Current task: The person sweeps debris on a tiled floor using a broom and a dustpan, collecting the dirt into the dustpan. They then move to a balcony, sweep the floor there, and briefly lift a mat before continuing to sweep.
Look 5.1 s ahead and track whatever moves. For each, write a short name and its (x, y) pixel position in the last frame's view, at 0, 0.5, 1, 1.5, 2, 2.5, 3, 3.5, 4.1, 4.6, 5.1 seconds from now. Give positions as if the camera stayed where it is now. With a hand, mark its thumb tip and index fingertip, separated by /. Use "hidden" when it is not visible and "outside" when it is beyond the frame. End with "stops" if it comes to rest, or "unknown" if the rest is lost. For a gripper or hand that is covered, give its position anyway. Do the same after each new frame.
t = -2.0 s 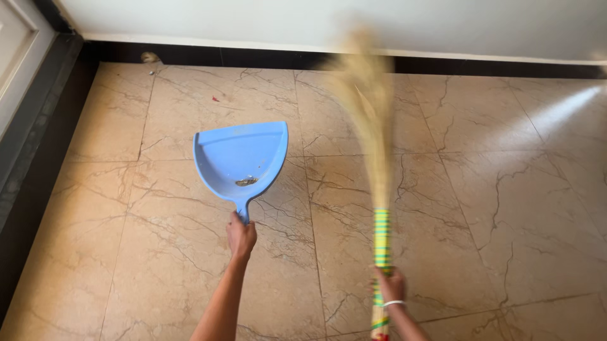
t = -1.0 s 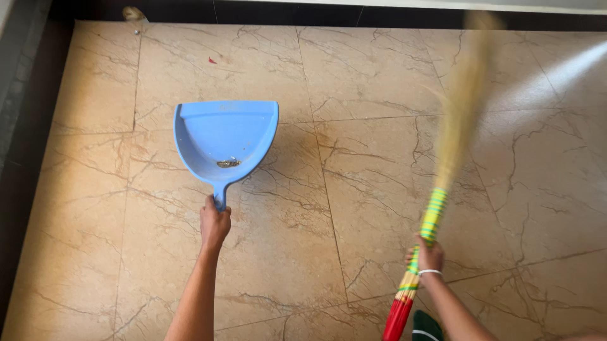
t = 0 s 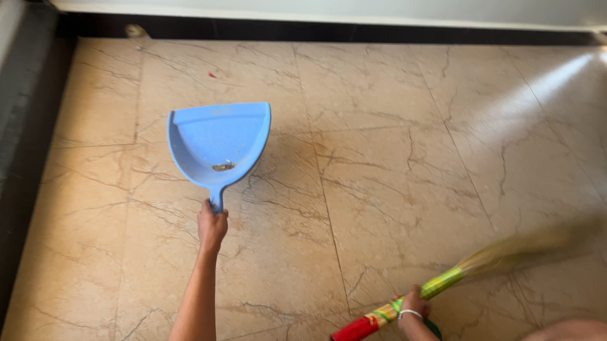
blue plastic dustpan: (219, 145) (220, 134) (216, 127) (230, 132) (201, 147) (170, 164) (152, 195) (158, 212) (172, 191) (159, 179) (105, 164)
grass broom with green-yellow handle: (467, 268) (324, 210) (441, 181) (357, 154) (368, 117) (349, 89) (349, 93) (341, 116) (341, 163) (341, 199) (269, 240)
small white scrap: (138, 48) (138, 48) (138, 48) (138, 48) (138, 48) (138, 48) (156, 108) (229, 111) stops
left hand: (225, 210)/(214, 201) (232, 197)/(218, 187) (232, 193)/(217, 181) (242, 190)/(230, 183) (218, 208)/(203, 201) (165, 233)/(155, 224) (138, 269)/(123, 257) (135, 282)/(130, 276) (150, 259)/(146, 252) (144, 252)/(137, 241) (112, 241)/(102, 234)
right hand: (411, 279)/(409, 289) (315, 266)/(319, 272) (418, 197)/(415, 210) (383, 204)/(388, 204) (414, 151)/(407, 128) (387, 120)/(385, 96) (392, 121)/(389, 97) (391, 146)/(387, 125) (369, 206)/(369, 195) (340, 246)/(343, 252) (311, 298)/(308, 288)

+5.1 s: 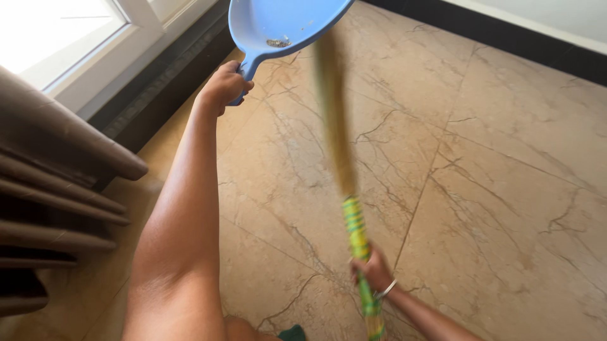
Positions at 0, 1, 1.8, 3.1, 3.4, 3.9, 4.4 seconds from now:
blue plastic dustpan: (280, 23) outside outside outside outside (229, 2) (234, 12)
grass broom with green-yellow handle: (348, 185) (287, 212) (262, 173) (295, 104) (293, 107) (306, 87) (311, 85)
left hand: (249, 86)/(246, 79) (220, 80)/(210, 63) (224, 75)/(215, 60) (218, 75)/(208, 64) (227, 79)/(216, 68) (219, 84)/(207, 73) (209, 92)/(200, 79)
right hand: (353, 260)/(355, 251) (295, 282)/(304, 272) (269, 225)/(277, 215) (291, 131)/(290, 137) (277, 145)/(282, 146) (289, 118)/(291, 121) (303, 113)/(302, 121)

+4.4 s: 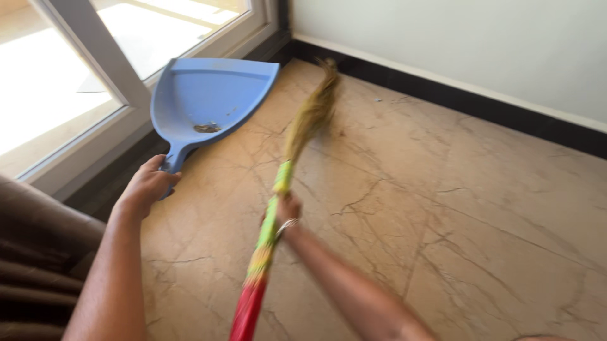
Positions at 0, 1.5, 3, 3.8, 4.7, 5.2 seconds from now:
blue plastic dustpan: (209, 101) (243, 161) (238, 184) (238, 187) stops
grass broom with green-yellow handle: (287, 161) (459, 193) (516, 172) (409, 225) (408, 159) (453, 159)
small white scrap: (377, 99) (377, 99) (377, 99) (377, 99) (377, 99) (254, 152)
left hand: (178, 174)/(172, 161) (208, 208)/(206, 198) (196, 229)/(199, 219) stops
right hand: (279, 188)/(277, 196) (491, 248)/(493, 219) (551, 236)/(590, 230) (431, 281)/(445, 286) (443, 193)/(439, 169) (523, 189)/(509, 160)

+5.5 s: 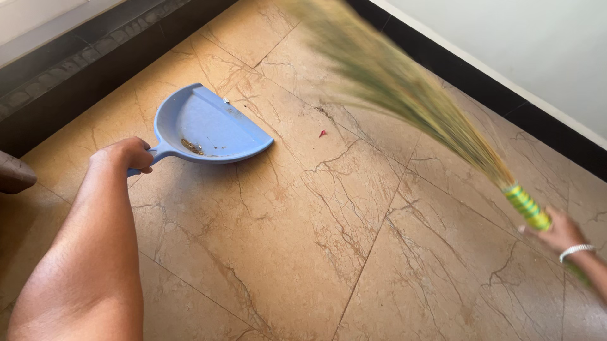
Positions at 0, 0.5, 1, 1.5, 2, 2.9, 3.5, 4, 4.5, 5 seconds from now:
blue plastic dustpan: (206, 127) (209, 132) (209, 134) (208, 136) (208, 137) (213, 143) (215, 149) (206, 148) (212, 146) (211, 153)
grass broom with green-yellow handle: (488, 166) (421, 220) (335, 191) (374, 175) (377, 147) (415, 223) (322, 187) (384, 174) (390, 205) (387, 218)
small white scrap: (226, 100) (226, 100) (226, 100) (226, 100) (226, 100) (226, 100) (226, 100) (226, 100) (217, 113) (207, 171)
small red scrap: (322, 134) (322, 134) (294, 130) (253, 142) stops
left hand: (147, 167)/(149, 165) (148, 175)/(155, 167) (152, 174)/(155, 170) (150, 172)/(154, 174) (147, 173)/(155, 172) (146, 183)/(154, 174) (149, 185)/(154, 181) (142, 183)/(144, 182) (146, 184)/(153, 180) (143, 192)/(150, 186)
right hand: (512, 228)/(536, 216) (417, 280)/(429, 277) (342, 241)/(356, 231) (394, 229)/(405, 207) (400, 189)/(399, 156) (437, 289)/(441, 275) (342, 242)/(347, 232) (407, 229)/(413, 189) (431, 261)/(424, 216) (434, 273)/(420, 229)

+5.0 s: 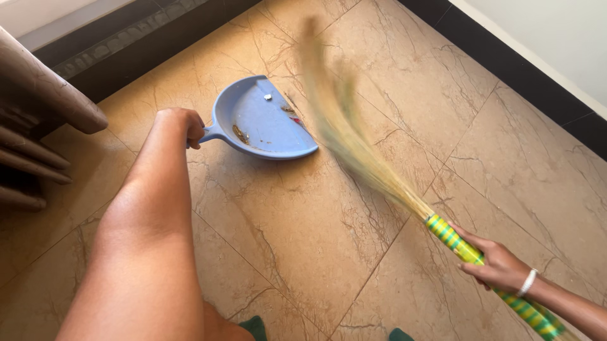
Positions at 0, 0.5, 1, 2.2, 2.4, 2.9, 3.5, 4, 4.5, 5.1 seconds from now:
blue plastic dustpan: (257, 121) (258, 128) (258, 133) (256, 136) (252, 137) (244, 141) (243, 146) (253, 142) (258, 138) (258, 138)
grass broom with green-yellow handle: (417, 207) (425, 201) (435, 195) (441, 188) (428, 210) (417, 218) (412, 219) (464, 165) (425, 119) (390, 140)
left hand: (194, 147)/(200, 144) (191, 155)/(196, 155) (198, 162)/(198, 169) (195, 168)/(197, 174) (191, 170)/(192, 176) (181, 179)/(181, 183) (181, 191)/(178, 192) (198, 189)/(186, 178) (295, 139)/(272, 129) (406, 63)/(404, 68)
right hand: (459, 266)/(450, 222) (455, 259)/(458, 230) (463, 251)/(465, 230) (470, 243)/(474, 217) (468, 263)/(465, 232) (460, 267)/(453, 238) (451, 271)/(443, 247) (464, 214)/(468, 221) (419, 166)/(428, 173) (378, 224)/(394, 210)

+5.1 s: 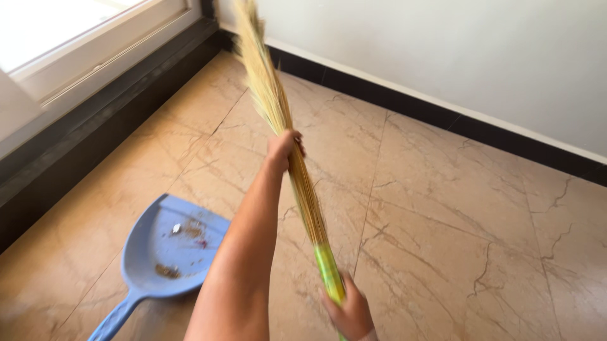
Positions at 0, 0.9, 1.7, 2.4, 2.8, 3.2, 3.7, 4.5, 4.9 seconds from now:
grass broom with green-yellow handle: (309, 204) (391, 242) outside (503, 336) (404, 269) (503, 339) (379, 278) (405, 281) (464, 274)
left hand: (299, 133)/(300, 137) (284, 116)/(291, 118) (315, 147)/(317, 144) (329, 152)/(331, 159) (342, 157)/(343, 159) (344, 153)/(340, 159) (360, 164)/(360, 141) (336, 168)/(336, 146) (330, 168)/(327, 148)
right hand: (324, 289)/(336, 269) (368, 314)/(375, 318) outside outside (386, 311)/(399, 303) outside (362, 314)/(378, 306) (382, 315)/(392, 311) (436, 314)/(450, 310)

